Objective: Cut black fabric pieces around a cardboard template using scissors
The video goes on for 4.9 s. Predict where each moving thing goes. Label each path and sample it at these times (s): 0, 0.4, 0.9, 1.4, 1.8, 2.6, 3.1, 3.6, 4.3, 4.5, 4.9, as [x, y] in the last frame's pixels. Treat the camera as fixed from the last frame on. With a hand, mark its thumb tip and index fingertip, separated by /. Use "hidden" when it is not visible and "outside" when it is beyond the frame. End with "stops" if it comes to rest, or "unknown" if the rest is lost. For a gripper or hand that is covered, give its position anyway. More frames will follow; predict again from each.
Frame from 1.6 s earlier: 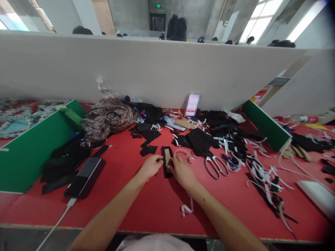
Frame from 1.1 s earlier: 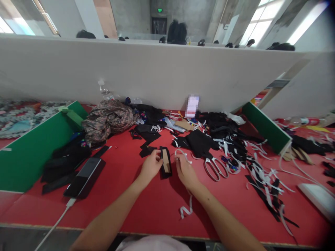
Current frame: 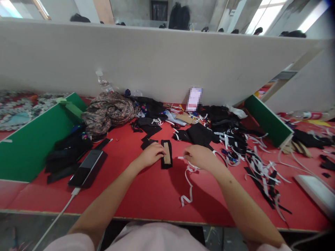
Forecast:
black fabric piece with cardboard template: [166, 154] [165, 153] [165, 154] [165, 153] [165, 153] [166, 154] [165, 153] [169, 148] [167, 144] [167, 145] [164, 143]
looped white strip: [189, 165] [177, 170] [177, 171] [178, 172] [179, 171] [179, 171] [179, 171] [179, 171] [177, 165] [176, 158] [175, 148]
left hand: [164, 155]/[167, 156] [165, 160]/[165, 160] [164, 159]/[165, 160] [164, 160]/[165, 161] [164, 160]/[165, 161] [164, 161]/[164, 161] [162, 161]/[163, 150] [171, 161]/[170, 154] [173, 157]/[171, 148] [172, 156]/[172, 147] [170, 152]/[170, 148]
right hand: [185, 155]/[184, 157] [168, 161]/[168, 161] [166, 162]/[169, 163] stops

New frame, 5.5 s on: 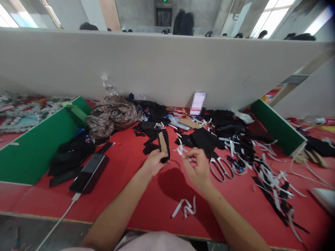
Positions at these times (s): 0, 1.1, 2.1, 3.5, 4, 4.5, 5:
black fabric piece with cardboard template: [163, 146] [169, 167] stops
looped white strip: [182, 149] [195, 148] stops
left hand: [170, 156]/[168, 153] [163, 152]/[172, 154] [175, 165]/[176, 165] [178, 163]/[178, 149] [176, 160]/[177, 152] [177, 163]/[179, 155] [177, 163]/[179, 155]
right hand: [186, 156]/[186, 154] [180, 163]/[182, 162] [175, 158]/[174, 157] [180, 157]/[179, 158] stops

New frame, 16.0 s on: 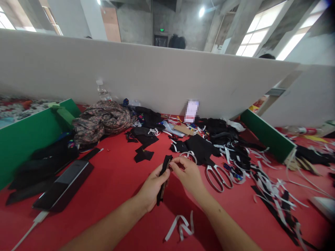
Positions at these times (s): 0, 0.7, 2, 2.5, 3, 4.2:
looped white strip: [191, 153] [191, 153] [191, 153] [191, 153] [191, 153] [183, 159]
right hand: [174, 163]/[170, 165] [174, 164]/[170, 165] [173, 166]/[170, 166] [175, 168]/[174, 169] [176, 165]/[175, 166] [187, 156]/[184, 156]

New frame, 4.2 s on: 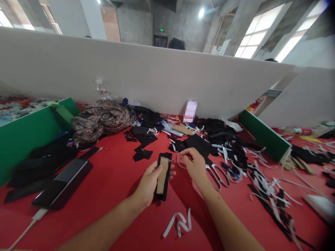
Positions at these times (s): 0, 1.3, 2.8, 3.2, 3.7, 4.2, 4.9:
black fabric piece with cardboard template: [163, 176] [162, 184] [161, 185] [160, 180] [160, 180] [170, 145] [174, 166]
looped white strip: [181, 158] [188, 154] [188, 154] [188, 154] [188, 154] [188, 154] hidden
left hand: [164, 165]/[168, 162] [170, 169]/[172, 170] [170, 172]/[174, 174] [170, 170]/[173, 171] [169, 174]/[164, 173] [163, 162]/[162, 159] [165, 170]/[161, 174]
right hand: [185, 155]/[182, 155] [169, 167]/[167, 167] [167, 165]/[173, 171] [169, 167]/[170, 168] [169, 171]/[171, 172] [171, 159]/[174, 161] [179, 154]/[181, 151]

